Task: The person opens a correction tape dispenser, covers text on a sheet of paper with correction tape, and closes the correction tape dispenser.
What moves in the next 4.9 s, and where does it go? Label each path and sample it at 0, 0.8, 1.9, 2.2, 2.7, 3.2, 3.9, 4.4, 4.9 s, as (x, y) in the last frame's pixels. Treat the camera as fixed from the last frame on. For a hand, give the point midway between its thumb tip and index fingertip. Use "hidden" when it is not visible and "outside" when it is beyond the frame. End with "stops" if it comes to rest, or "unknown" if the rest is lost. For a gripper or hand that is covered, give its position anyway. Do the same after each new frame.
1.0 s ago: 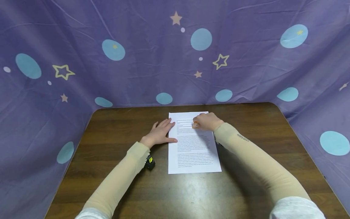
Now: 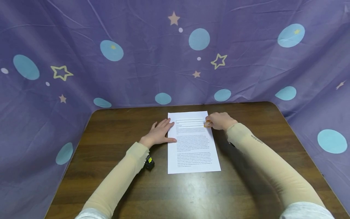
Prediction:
orange correction tape dispenser: (208, 123) (203, 125) (186, 127) (185, 128) (184, 128) (185, 128) (189, 128) (194, 127) (199, 127)
right hand: (207, 125) (201, 127) (183, 130) (182, 130) (182, 130) (183, 129) (188, 130) (192, 130) (197, 130)

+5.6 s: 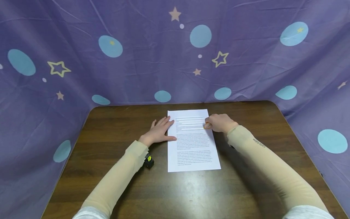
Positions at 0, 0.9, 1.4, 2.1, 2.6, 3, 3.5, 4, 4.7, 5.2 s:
orange correction tape dispenser: (207, 125) (207, 125) (196, 124) (179, 127) (179, 128) (180, 128) (180, 128) (177, 128) (179, 128) (183, 128)
right hand: (204, 128) (205, 127) (194, 125) (176, 129) (175, 130) (177, 130) (178, 130) (175, 130) (176, 130) (182, 130)

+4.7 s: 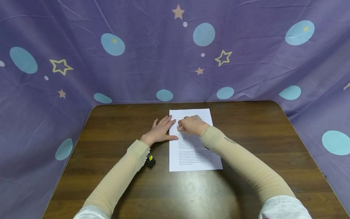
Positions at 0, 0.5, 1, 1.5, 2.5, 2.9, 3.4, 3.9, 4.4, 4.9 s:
orange correction tape dispenser: (181, 128) (185, 127) (192, 127) (194, 127) (198, 125) (201, 125) (197, 125) (195, 127) (199, 126) (207, 126)
right hand: (178, 129) (184, 130) (189, 130) (191, 130) (195, 128) (198, 128) (194, 128) (192, 130) (197, 129) (205, 129)

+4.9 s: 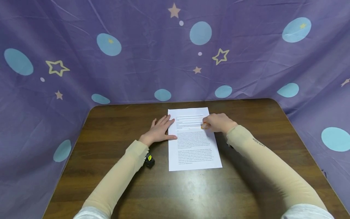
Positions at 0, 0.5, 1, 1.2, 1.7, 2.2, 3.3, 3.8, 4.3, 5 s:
orange correction tape dispenser: (205, 125) (209, 125) (210, 125) (207, 122) (195, 124) (183, 127) (180, 128) (184, 127) (181, 130) (180, 131)
right hand: (203, 128) (207, 127) (208, 126) (206, 124) (192, 127) (179, 130) (179, 130) (182, 130) (179, 132) (178, 131)

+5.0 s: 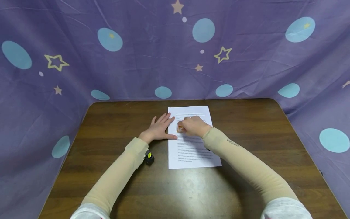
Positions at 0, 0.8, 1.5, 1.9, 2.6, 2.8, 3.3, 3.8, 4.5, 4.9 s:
orange correction tape dispenser: (180, 129) (185, 128) (190, 128) (193, 128) (198, 127) (199, 127) (204, 127) (208, 126) (211, 127) (210, 122)
right hand: (179, 130) (184, 130) (189, 131) (192, 130) (195, 130) (198, 130) (203, 129) (205, 130) (209, 129) (208, 123)

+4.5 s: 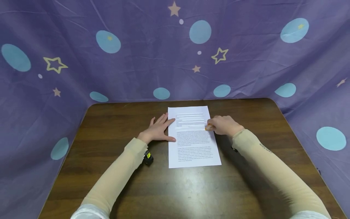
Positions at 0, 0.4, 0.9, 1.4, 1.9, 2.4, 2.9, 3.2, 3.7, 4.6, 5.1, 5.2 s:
orange correction tape dispenser: (209, 127) (208, 122) (194, 123) (181, 127) (179, 127) (182, 127) (187, 127) (190, 127) (190, 126) (196, 123) stops
right hand: (207, 129) (206, 124) (192, 126) (179, 129) (177, 129) (179, 129) (186, 129) (188, 129) (188, 129) (192, 127) (193, 129) (193, 130)

